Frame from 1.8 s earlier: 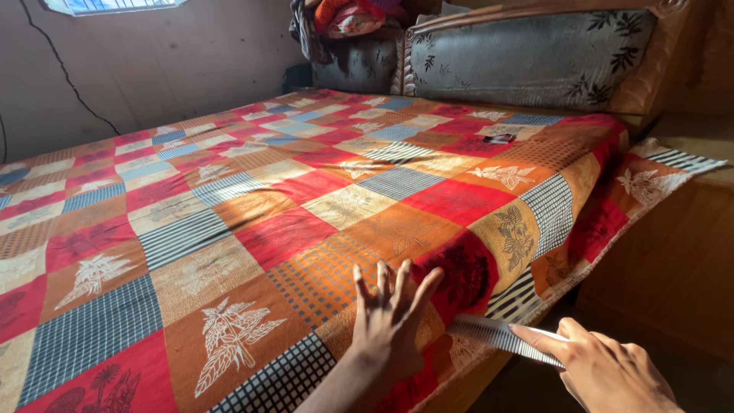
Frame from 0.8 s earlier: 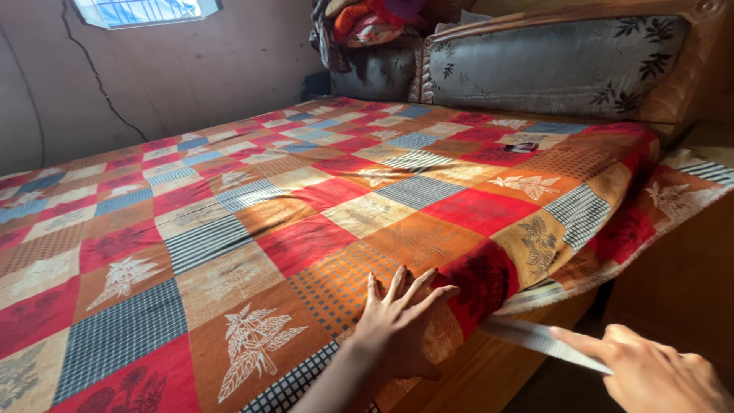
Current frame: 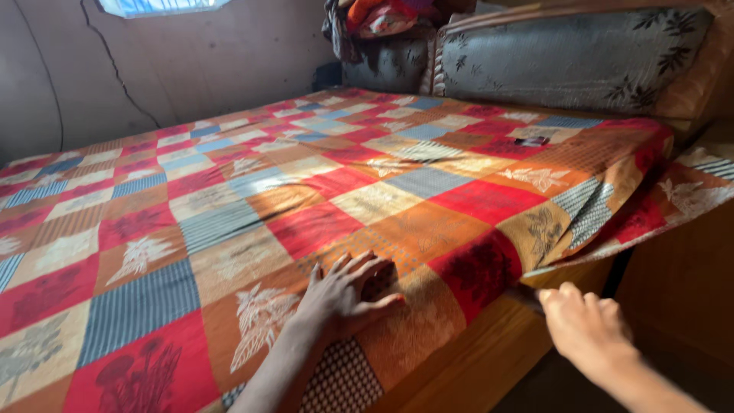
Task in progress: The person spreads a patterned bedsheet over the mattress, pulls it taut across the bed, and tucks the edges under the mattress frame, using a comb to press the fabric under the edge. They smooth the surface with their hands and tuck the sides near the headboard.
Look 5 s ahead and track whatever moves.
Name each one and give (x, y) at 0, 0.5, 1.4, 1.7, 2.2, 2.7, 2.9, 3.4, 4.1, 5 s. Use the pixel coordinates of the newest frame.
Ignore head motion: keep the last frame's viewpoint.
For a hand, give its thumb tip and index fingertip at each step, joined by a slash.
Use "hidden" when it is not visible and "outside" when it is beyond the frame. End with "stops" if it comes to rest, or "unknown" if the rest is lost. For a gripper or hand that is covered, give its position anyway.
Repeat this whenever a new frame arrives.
patterned patchwork bedsheet: (321, 206) (238, 241) (213, 249) (228, 232) (310, 202) (375, 153) (389, 156) (421, 141) (463, 136) (526, 134)
white plastic comb: (539, 301) outside outside outside (609, 309) (587, 282) (605, 287) (720, 281) (687, 269) outside
left hand: (402, 308)/(384, 262) (237, 345)/(233, 310) (194, 372)/(187, 332) (237, 363)/(229, 323) (394, 295)/(382, 264) (538, 210)/(536, 193) (562, 192)/(565, 179) (585, 205)/(593, 173) (589, 168)/(595, 152) (633, 167)/(647, 142)
right hand: (548, 302)/(561, 306) outside outside outside (607, 329)/(613, 294) (591, 278)/(606, 266) (616, 290)/(628, 279) (704, 294)/(699, 282) (673, 271)/(668, 264) outside

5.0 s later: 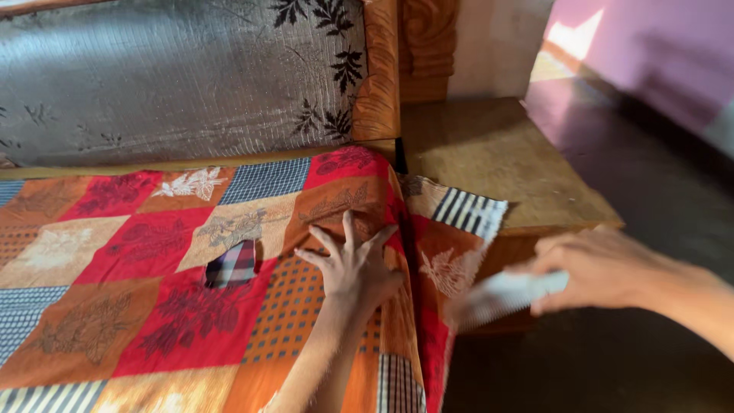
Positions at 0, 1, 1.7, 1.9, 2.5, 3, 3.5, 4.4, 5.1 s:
patterned patchwork bedsheet: (218, 287) (243, 204) (254, 209) (265, 210) (257, 209) (294, 198) (262, 208) (244, 230) (256, 237)
white plastic comb: (528, 289) (413, 103) (406, 123) (396, 123) (456, 167) (465, 156) (457, 179) (500, 219) (498, 210)
left hand: (398, 276)/(386, 220) (346, 167)/(341, 163) (335, 154)/(333, 155) (333, 154)/(332, 157) (340, 165)/(339, 151) (405, 232)/(399, 218) (409, 229)/(407, 225) (390, 236)/(398, 213) (400, 242)/(398, 218)
right hand: (533, 313)/(511, 275) (396, 153)/(407, 146) (398, 175)/(409, 163) (396, 176)/(405, 164) (469, 187)/(467, 172) (483, 168)/(480, 160) (489, 187)/(472, 173) (510, 227)/(516, 218) (508, 222)/(501, 209)

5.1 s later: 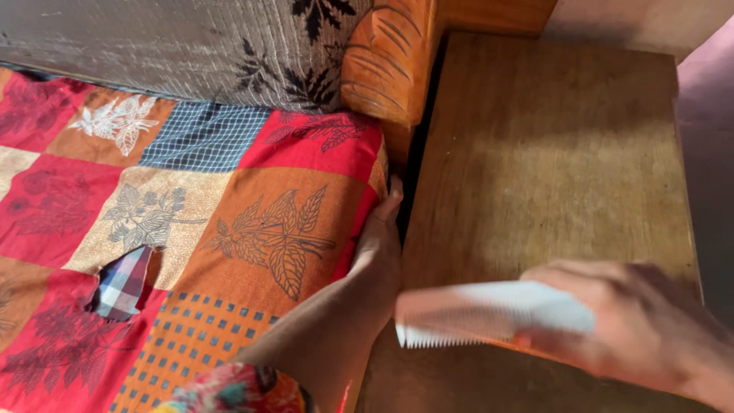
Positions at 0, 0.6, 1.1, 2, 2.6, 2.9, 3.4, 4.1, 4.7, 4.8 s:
patterned patchwork bedsheet: (172, 235) (165, 230) (144, 231) (32, 183) (87, 151) (122, 155) (135, 181) (129, 176) (130, 188) (117, 180)
white plastic comb: (516, 313) (397, 332) (415, 318) (398, 255) (506, 226) (507, 171) (504, 187) stops
left hand: (374, 269)/(388, 225) (370, 275)/(389, 223) (369, 268)/(393, 229) (254, 147)/(269, 115) (275, 141)/(279, 137) (281, 144)/(287, 114) (285, 137)/(291, 108) (277, 126)/(293, 103) stops
right hand: (522, 339)/(530, 290) (386, 360)/(405, 328) (405, 339)/(418, 299) (431, 238)/(426, 209) (517, 221)/(500, 186) (525, 187)/(522, 153) (385, 187)/(391, 209) (376, 136)/(362, 159) (381, 134)/(352, 153) (394, 128)/(351, 152)

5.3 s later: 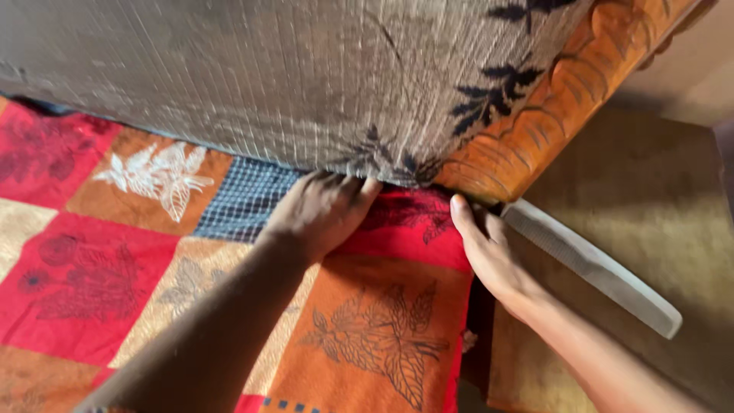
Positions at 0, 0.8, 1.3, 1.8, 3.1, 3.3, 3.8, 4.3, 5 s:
patterned patchwork bedsheet: (183, 264) (62, 256) outside outside outside outside outside outside outside
white plastic comb: (594, 265) (594, 265) (594, 265) (594, 265) (594, 265) (594, 265) (594, 265) (594, 265) (535, 230)
left hand: (351, 200)/(370, 175) (201, 212)/(208, 166) outside outside outside outside outside outside/(17, 387) (295, 384)/(265, 333)
right hand: (454, 199)/(450, 194) (354, 294)/(331, 268) (157, 222)/(138, 169) outside (50, 293)/outside (101, 248)/(50, 232) (254, 220)/(229, 189) (368, 257)/(342, 227) (527, 247)/(532, 212)

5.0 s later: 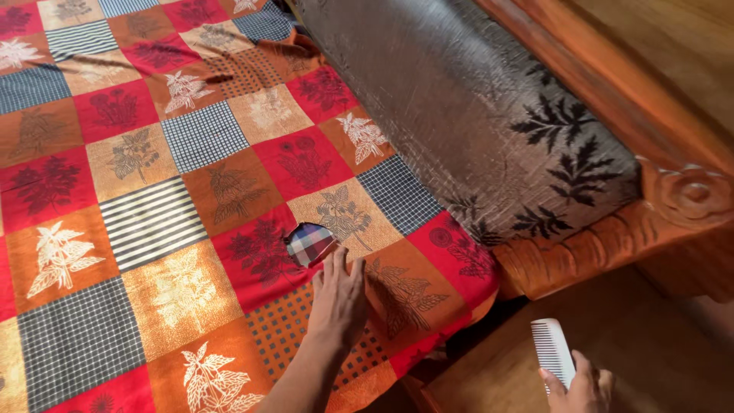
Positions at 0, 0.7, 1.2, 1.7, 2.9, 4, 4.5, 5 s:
patterned patchwork bedsheet: (201, 201) (201, 201) (201, 201) (201, 201) (201, 201) (201, 201) (201, 201) outside
white plastic comb: (559, 367) outside hidden hidden hidden hidden outside outside
left hand: (348, 298)/(354, 263) outside unknown
right hand: (544, 376)/(568, 355) outside unknown

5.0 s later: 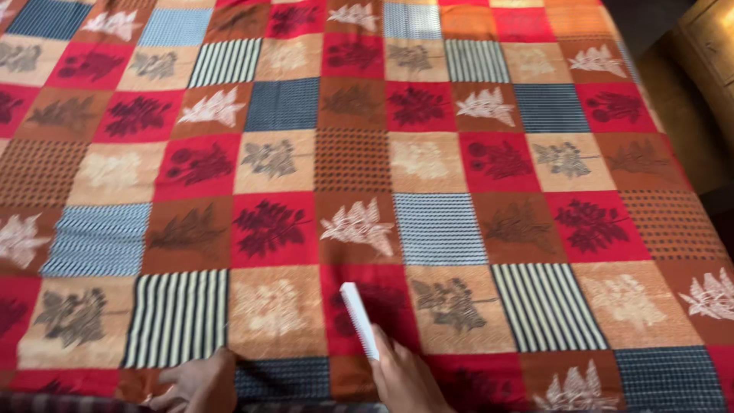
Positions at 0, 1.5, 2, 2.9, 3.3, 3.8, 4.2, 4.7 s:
patterned patchwork bedsheet: (356, 161) (188, 147) (138, 149) outside outside outside outside outside
white plastic comb: (367, 338) (88, 327) (37, 309) outside outside outside outside outside
left hand: (145, 396)/outside outside outside outside outside outside outside outside
right hand: (394, 353)/(394, 323) (91, 333)/(100, 290) (50, 338)/(43, 304) outside outside outside outside outside

